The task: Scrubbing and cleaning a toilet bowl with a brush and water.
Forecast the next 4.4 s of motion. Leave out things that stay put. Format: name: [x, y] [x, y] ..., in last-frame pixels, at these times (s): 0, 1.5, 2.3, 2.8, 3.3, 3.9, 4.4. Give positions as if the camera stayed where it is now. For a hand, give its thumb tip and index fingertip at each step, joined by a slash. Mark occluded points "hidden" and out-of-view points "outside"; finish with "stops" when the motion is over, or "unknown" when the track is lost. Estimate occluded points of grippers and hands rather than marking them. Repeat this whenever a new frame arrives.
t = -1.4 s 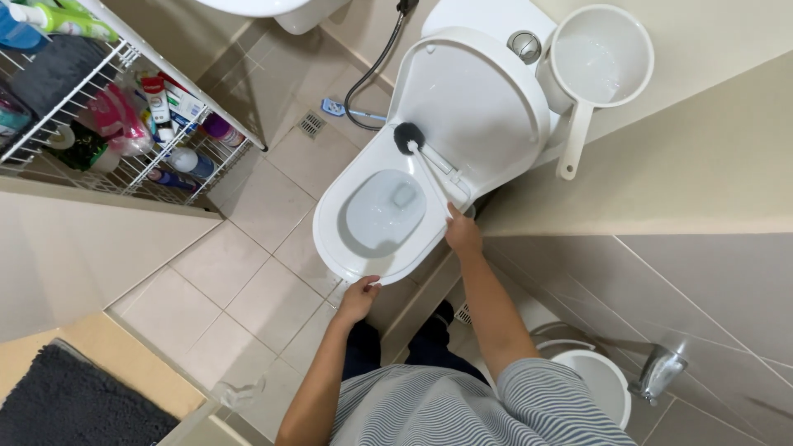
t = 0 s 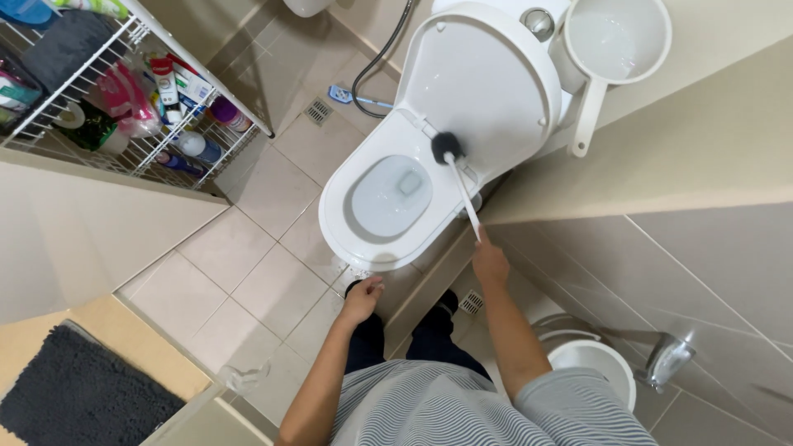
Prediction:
white toilet brush with black head: [460, 185] [461, 230] [419, 230] [386, 223] [365, 209] [366, 188] [360, 199]
white plastic water dipper: [613, 47] [613, 47] [630, 31] [462, 135] [410, 148] [409, 117] [395, 131]
left hand: [382, 287]/[380, 280] [457, 259]/[461, 261] [422, 266]/[426, 268] [391, 255]/[395, 257] [370, 241]/[376, 243] [371, 221]/[376, 224] [363, 236]/[368, 236]
right hand: [477, 244]/[482, 225] [512, 218]/[506, 214] [601, 98]/[587, 109] [468, 195]/[465, 205] [417, 195]/[424, 203] [411, 165]/[421, 171] [405, 173]/[411, 184]

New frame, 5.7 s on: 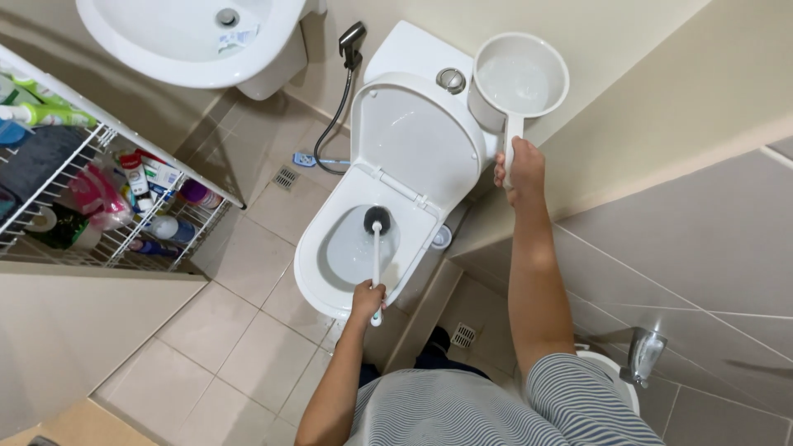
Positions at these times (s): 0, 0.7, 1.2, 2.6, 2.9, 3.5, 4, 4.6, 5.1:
white toilet brush with black head: [377, 258] [374, 265] [375, 255] [390, 204] [396, 209] [410, 215] [402, 204] [414, 216] [441, 239]
white plastic water dipper: [518, 84] [508, 86] [509, 108] stops
left hand: [383, 285]/[385, 288] [381, 292]/[384, 292] [380, 280]/[387, 282] [362, 317]/[367, 311] [362, 318]/[366, 313] [358, 321]/[363, 316] [360, 322]/[365, 317] stops
right hand: [515, 137]/[507, 145] [507, 136]/[495, 143] [387, 294]/[393, 293] [421, 249]/[423, 234] [423, 255]/[427, 239] [438, 260]/[441, 244] [425, 242]/[429, 234] [441, 258]/[443, 250] [465, 290]/[469, 282]

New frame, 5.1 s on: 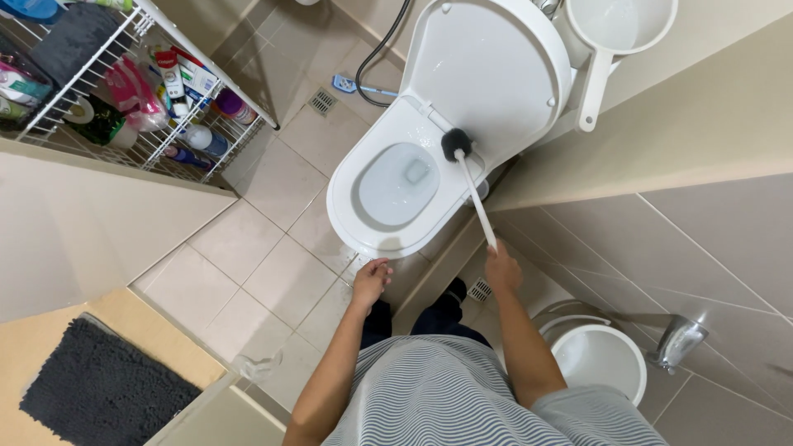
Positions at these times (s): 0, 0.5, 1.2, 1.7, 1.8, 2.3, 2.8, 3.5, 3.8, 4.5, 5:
white toilet brush with black head: [473, 192] [472, 185] [482, 195] [450, 159] [456, 178] [471, 201] [481, 214] [474, 217] [455, 225] [499, 226] [478, 231]
left hand: [384, 266]/[389, 261] [380, 269]/[385, 265] [385, 267]/[389, 261] [386, 272]/[389, 267] [384, 273]/[388, 267] [387, 275]/[390, 270] stops
right hand: [489, 248]/[494, 241] [495, 234]/[503, 239] [495, 256]/[502, 241] [466, 208]/[475, 209] [479, 233]/[487, 230] [490, 249]/[499, 256] [504, 264]/[513, 270] [488, 271]/[495, 278] [475, 268]/[483, 277] [510, 276]/[516, 284] [500, 286]/[507, 295]

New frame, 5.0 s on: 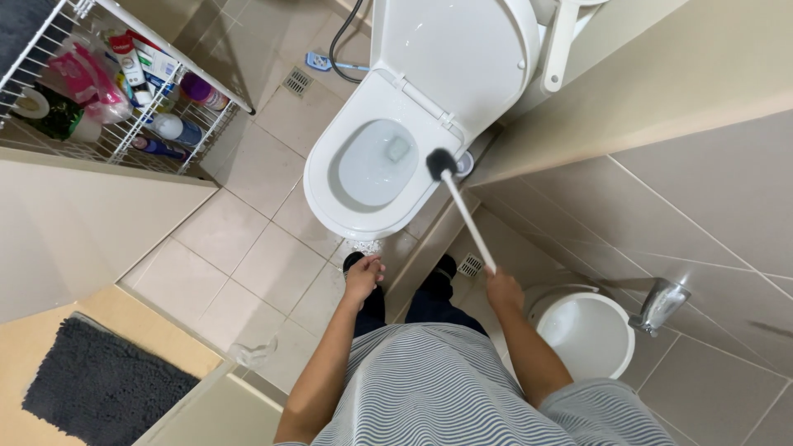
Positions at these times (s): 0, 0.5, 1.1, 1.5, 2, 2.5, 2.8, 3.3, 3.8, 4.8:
white toilet brush with black head: [463, 211] [464, 204] [459, 194] [450, 185] [449, 225] [437, 240] [444, 224] [440, 234] [411, 251] [401, 246]
left hand: [378, 263]/[381, 257] [380, 264]/[383, 259] [366, 269]/[369, 264] [371, 271]/[369, 263] [362, 266]/[362, 258] [354, 267]/[353, 257] [340, 283]/[338, 267] [352, 310]/[347, 298] [362, 314]/[358, 302] [356, 308]/[351, 295]
right hand: [488, 265]/[496, 274] [492, 255]/[503, 261] [491, 240]/[503, 247] [479, 228]/[491, 234] [487, 271]/[500, 277] [472, 289]/[485, 296] [463, 273]/[473, 279] [471, 278]/[483, 281] [448, 289]/[461, 288] [435, 292]/[448, 293]

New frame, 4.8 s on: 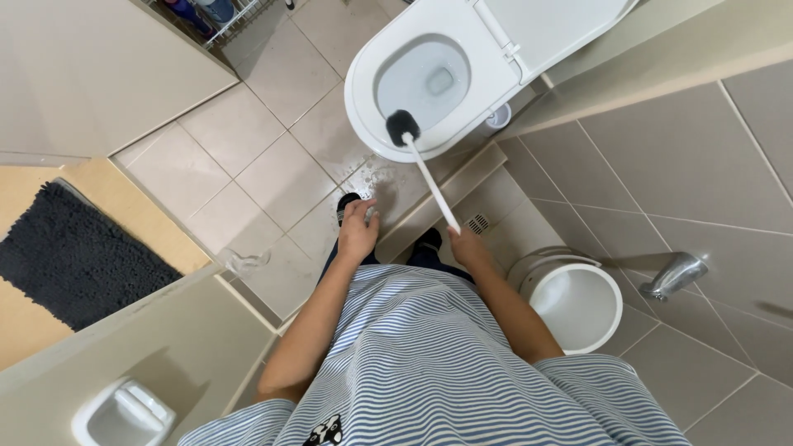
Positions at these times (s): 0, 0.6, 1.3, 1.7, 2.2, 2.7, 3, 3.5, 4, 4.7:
white toilet brush with black head: [426, 175] [417, 167] [423, 161] [451, 183] [417, 149] [416, 142] [435, 172] [447, 173] [422, 202] [408, 173]
left hand: [376, 215]/[374, 201] [371, 210]/[364, 189] [363, 214]/[359, 196] [361, 214]/[356, 197] [361, 215]/[354, 197] [359, 216]/[351, 199] [362, 216]/[355, 199] [368, 217]/[362, 201] [371, 220]/[367, 206] [360, 224]/[353, 210]
right hand: [450, 228]/[460, 233] [439, 216]/[447, 222] [445, 211]/[455, 218] [487, 237]/[498, 240] [450, 198]/[463, 199] [449, 195]/[462, 197] [471, 226]/[481, 225] [478, 228]/[488, 230] [462, 248]/[473, 246] [440, 222]/[451, 225]

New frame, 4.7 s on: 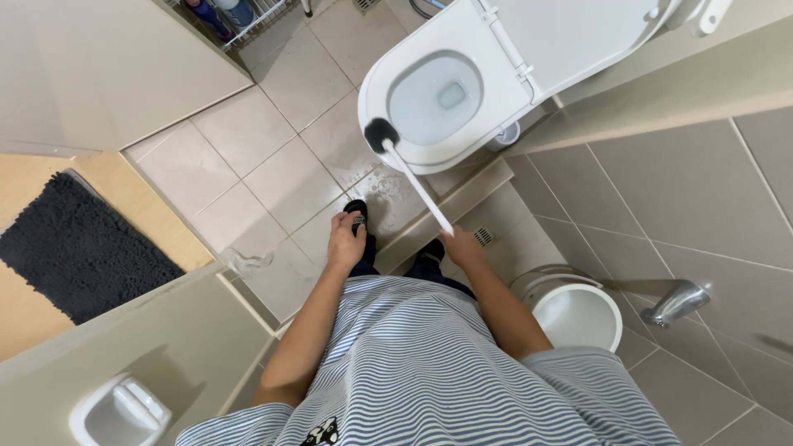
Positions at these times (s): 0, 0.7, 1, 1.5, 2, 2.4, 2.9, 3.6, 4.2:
white toilet brush with black head: [413, 180] [455, 185] [456, 188] [476, 200] [491, 192] [496, 179] [503, 154] [447, 66] [478, 109]
left hand: [362, 226]/[356, 212] [362, 226]/[357, 211] [364, 225]/[359, 210] [378, 222]/[375, 207] [394, 225]/[392, 212] [403, 227]/[401, 214] [404, 232]/[402, 220] [359, 192]/[357, 180] [334, 179]/[333, 167]
right hand: [442, 230]/[452, 233] [473, 240]/[480, 244] [479, 241]/[488, 246] [497, 256]/[504, 262] [507, 250]/[514, 256] [507, 234]/[513, 241] [503, 216]/[513, 196] [457, 129]/[464, 111] [458, 159]/[470, 148]

